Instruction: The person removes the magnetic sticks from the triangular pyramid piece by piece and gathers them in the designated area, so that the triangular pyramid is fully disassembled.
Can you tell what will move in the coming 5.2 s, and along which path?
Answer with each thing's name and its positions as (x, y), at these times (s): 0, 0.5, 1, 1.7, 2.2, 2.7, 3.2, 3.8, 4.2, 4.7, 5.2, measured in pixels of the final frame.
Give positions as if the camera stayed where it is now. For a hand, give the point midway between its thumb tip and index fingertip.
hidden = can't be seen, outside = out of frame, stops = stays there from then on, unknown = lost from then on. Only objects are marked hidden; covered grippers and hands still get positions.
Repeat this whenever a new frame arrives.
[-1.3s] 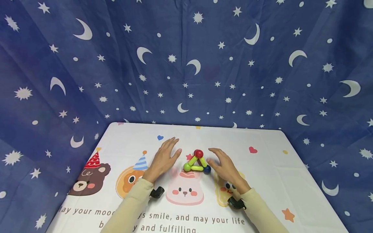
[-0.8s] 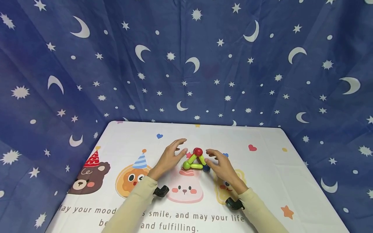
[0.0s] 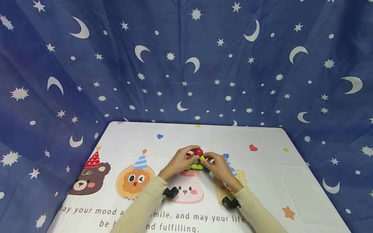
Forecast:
magnetic stick-and-ball pyramid: (198, 162) (198, 161) (198, 161) (197, 161) (197, 161) (198, 161) (197, 160) (201, 159) (206, 157) stops
red magnetic ball: (198, 153) (198, 152) (199, 152) (193, 147) (187, 147) (181, 148) (177, 151) (180, 155) (186, 156) stops
red magnetic stick: hidden hidden hidden (196, 151) (192, 150) (188, 151) (185, 152) (189, 153) (194, 152) stops
lime green magnetic stick: (192, 160) (193, 160) (193, 160) (190, 158) (187, 157) (184, 159) (182, 160) (188, 161) (194, 161) stops
green magnetic ball: (188, 167) (188, 167) (188, 167) (188, 167) (187, 166) (187, 169) (187, 169) (196, 167) (203, 166) stops
left hand: (199, 151) (199, 152) (199, 152) (194, 147) (188, 147) (182, 149) (177, 152) (181, 156) (187, 156) stops
right hand: (201, 159) (200, 158) (200, 159) (203, 160) (208, 163) (213, 165) (216, 165) (224, 159) (229, 158) (229, 153) (210, 151)

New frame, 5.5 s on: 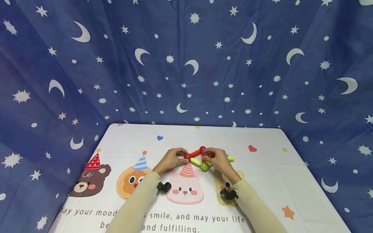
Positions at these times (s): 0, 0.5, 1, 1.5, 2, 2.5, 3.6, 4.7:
red magnetic ball: (187, 157) (187, 157) (187, 157) (187, 156) (187, 156) (187, 156) (172, 140) (165, 136)
left hand: (188, 158) (189, 158) (188, 158) (188, 156) (188, 157) (188, 157) (173, 141) (166, 136)
right hand: (202, 155) (193, 159) (192, 161) (192, 161) (194, 153) stops

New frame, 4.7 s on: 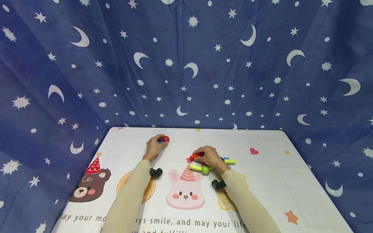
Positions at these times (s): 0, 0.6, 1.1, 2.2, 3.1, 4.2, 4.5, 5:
red magnetic stick: (195, 156) (195, 157) (195, 157) (197, 155) (188, 155) (166, 152) stops
left hand: (166, 139) (165, 136) (178, 142) (196, 154) (189, 155) (167, 152) (165, 152) (163, 149)
right hand: (193, 157) (193, 157) (194, 156) (202, 151) stops

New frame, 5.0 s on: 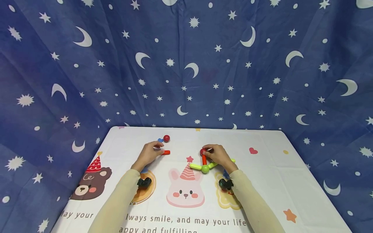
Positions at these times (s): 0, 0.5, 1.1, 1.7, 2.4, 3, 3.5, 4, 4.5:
left hand: (164, 148) (169, 149) (180, 154) (187, 158) (193, 164) (197, 168) (197, 168) (197, 168) (194, 167)
right hand: (202, 151) (203, 150) (205, 149) (207, 157) (205, 166) stops

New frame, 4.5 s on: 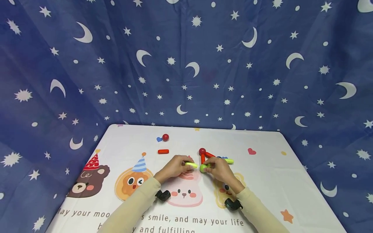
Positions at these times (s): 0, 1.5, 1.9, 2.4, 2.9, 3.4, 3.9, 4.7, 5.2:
lime green magnetic stick: (191, 165) (163, 154) stops
left hand: (193, 167) (165, 155) (164, 154) (164, 155) (163, 153) (164, 151) (172, 152) (182, 158) (191, 161)

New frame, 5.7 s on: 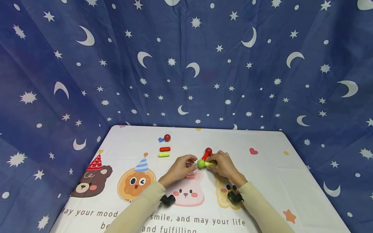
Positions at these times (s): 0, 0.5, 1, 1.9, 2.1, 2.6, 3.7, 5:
green magnetic ball: (200, 164) (198, 163) (197, 162) (198, 162) (197, 162) (197, 163) (173, 148) (159, 139)
left hand: (196, 163) (199, 163) (198, 161) (198, 163) (198, 162) (197, 163) (173, 148) (159, 139)
right hand: (206, 165) (203, 166) (202, 169) (201, 158) stops

